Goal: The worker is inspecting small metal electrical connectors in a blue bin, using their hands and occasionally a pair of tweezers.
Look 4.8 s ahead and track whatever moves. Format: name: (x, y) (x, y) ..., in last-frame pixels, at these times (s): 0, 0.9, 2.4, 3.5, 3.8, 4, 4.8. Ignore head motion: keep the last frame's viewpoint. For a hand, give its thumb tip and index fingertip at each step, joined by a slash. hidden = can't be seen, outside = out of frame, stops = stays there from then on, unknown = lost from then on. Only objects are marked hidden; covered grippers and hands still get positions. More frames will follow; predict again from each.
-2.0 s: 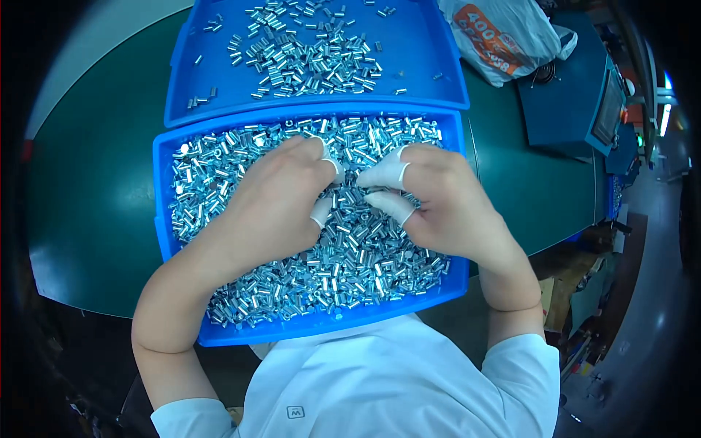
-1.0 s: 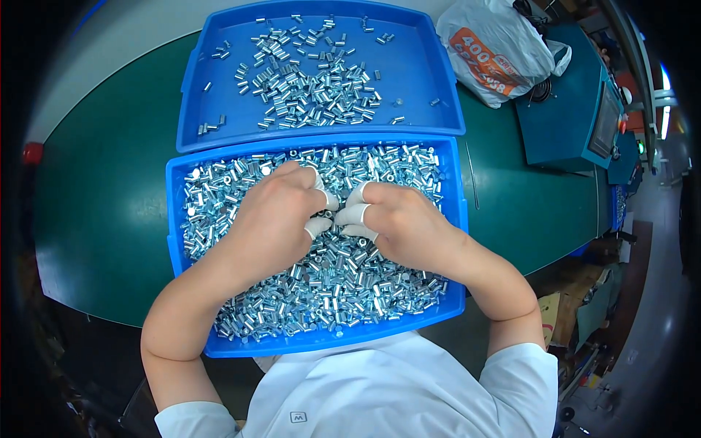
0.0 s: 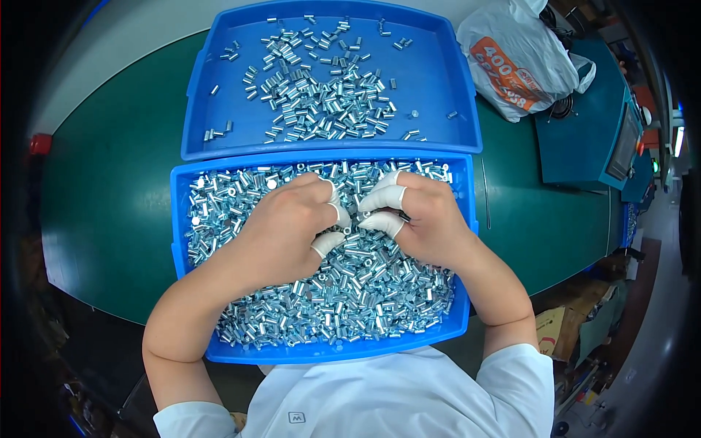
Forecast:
bunch of small metal connectors: (355, 222) (351, 238) (368, 272) (365, 273) (359, 212) (352, 104) hidden
left hand: (330, 238)/(331, 229) (349, 250)/(349, 228) (356, 283)/(359, 259) (355, 283)/(355, 257) (352, 223)/(349, 199) (330, 119)/(329, 103) (338, 258)/(345, 235)
right hand: (368, 220)/(366, 208) (360, 252)/(361, 235) (375, 279)/(374, 261) (373, 280)/(371, 259) (363, 220)/(362, 202) (376, 128)/(373, 94) (493, 198)/(495, 188)

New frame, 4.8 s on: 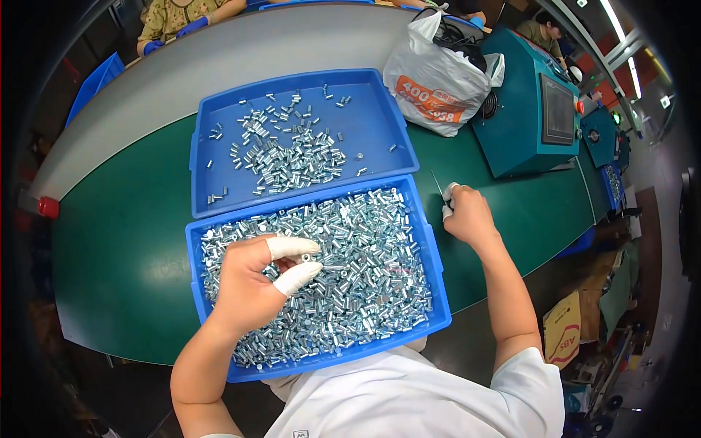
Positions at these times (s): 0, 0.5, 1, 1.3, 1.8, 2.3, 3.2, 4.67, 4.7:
metal tweezers: (445, 199) (452, 200) (416, 200) (356, 230) (355, 244) (351, 250) (345, 216) (359, 200) (359, 201)
left hand: (312, 268)/(313, 250) (316, 265)/(314, 248) (313, 263)/(310, 248) (312, 265)/(309, 247) (312, 268)/(309, 248) (312, 267)/(309, 250) (313, 268)/(306, 253) (183, 332)/(178, 330) (185, 332)/(180, 331)
right hand: (451, 206)/(450, 197) (456, 210)/(447, 202) (429, 204)/(408, 208) (372, 241)/(348, 248) (342, 271)/(336, 258) (331, 272)/(328, 261) (348, 207)/(334, 239) (385, 168)/(366, 198) (386, 168)/(366, 199)

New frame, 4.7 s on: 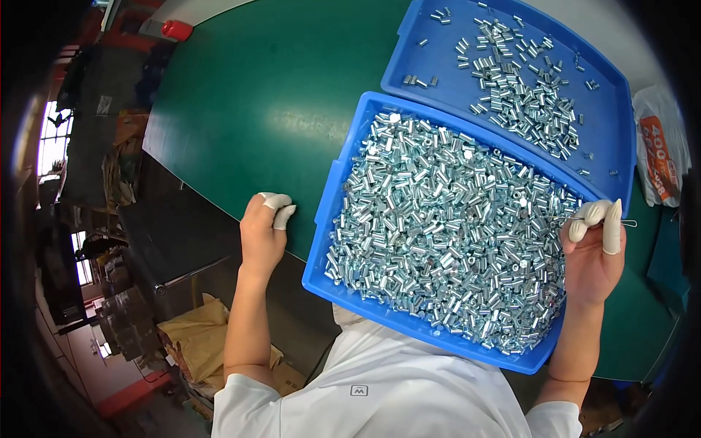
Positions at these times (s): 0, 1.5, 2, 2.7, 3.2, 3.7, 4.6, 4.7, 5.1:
metal tweezers: (595, 221) (408, 307) (368, 303) (372, 288) (371, 294) (370, 300) (367, 318) (369, 317) (374, 314)
single silver tubular connector: hidden (318, 278) (324, 282) (322, 282) (319, 282) (325, 284) (297, 256) (276, 237) (285, 220)
left hand: (286, 202)/(281, 199) (322, 282)/(315, 264) (328, 287)/(322, 272) (326, 285)/(321, 274) (324, 287)/(317, 271) (329, 287)/(321, 273) (293, 257)/(289, 245) (276, 239)/(274, 228) (280, 223)/(273, 218)
right hand: (620, 203)/(591, 217) (394, 311)/(379, 307) (360, 312)/(346, 302) (362, 291)/(345, 294) (359, 304)/(343, 294) (362, 306)/(346, 298) (362, 326)/(340, 306) (364, 326)/(342, 306) (369, 325)/(348, 306)

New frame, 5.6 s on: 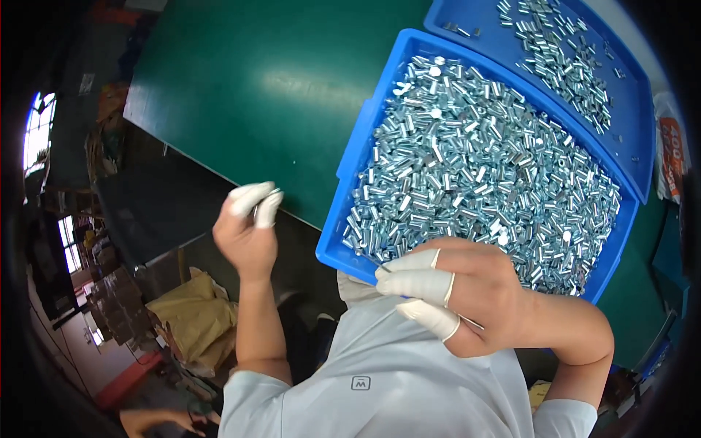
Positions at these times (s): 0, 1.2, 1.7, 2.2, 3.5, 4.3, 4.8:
metal tweezers: (422, 291) (406, 302) (411, 278) (411, 287) (381, 313) (392, 312) (394, 315)
single silver tubular connector: (275, 192) (337, 263) (330, 265) (330, 265) (329, 258) (272, 172) (266, 185)
left hand: (270, 193)/(263, 184) (342, 267)/(335, 249) (337, 268)/(333, 253) (337, 269)/(332, 252) (332, 264)/(320, 244) (264, 174)/(261, 165) (270, 187)/(264, 181)
right hand: (408, 307)/(388, 284) (395, 318)/(374, 295) (403, 287)/(376, 284) (402, 296)/(376, 285) (398, 340)/(372, 312) (404, 332)/(372, 308) (409, 334)/(369, 306)

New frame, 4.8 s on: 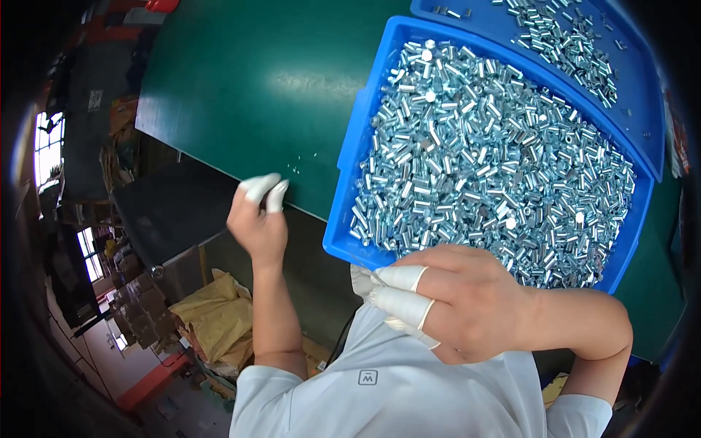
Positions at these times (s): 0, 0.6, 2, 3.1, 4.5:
metal tweezers: (399, 304) (409, 305) (646, 212) hidden (646, 229)
single silver tubular connector: (273, 185) (266, 203) (522, 236) (532, 242) hidden
left hand: (278, 186)/(271, 181) (268, 204)/(254, 196) (519, 245)/(522, 224) (525, 251)/(531, 227) (512, 33)/(517, 17)
right hand: (417, 324)/(372, 295) (408, 315)/(374, 292) (601, 232)/(600, 204) unknown

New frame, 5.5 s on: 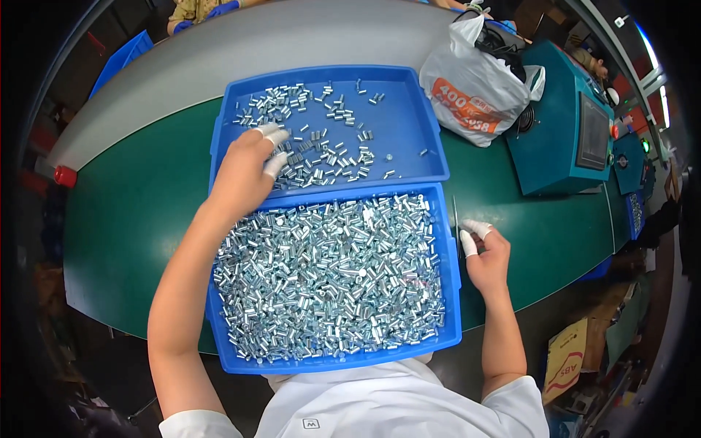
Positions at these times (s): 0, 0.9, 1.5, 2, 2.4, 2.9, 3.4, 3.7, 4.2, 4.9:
bunch of small metal connectors: hidden hidden hidden (325, 252) (328, 251) (338, 254) (336, 250) (320, 236) (322, 228) (326, 233)
left hand: (282, 157)/(285, 136) (334, 271)/(348, 246) (318, 255)/(324, 237) (316, 259)/(323, 245) (332, 258)/(332, 242) (338, 259)/(341, 240) (333, 254)/(337, 238) (324, 244)/(322, 228) (323, 237)/(322, 221) (329, 244)/(328, 228)
right hand: (464, 234)/(464, 222) (373, 258)/(368, 239) (342, 250)/(334, 239) (342, 253)/(335, 239) (342, 249)/(334, 236) (345, 261)/(338, 250) (343, 258)/(330, 214) (352, 243)/(341, 209) (352, 245)/(344, 234) (354, 231)/(346, 223)

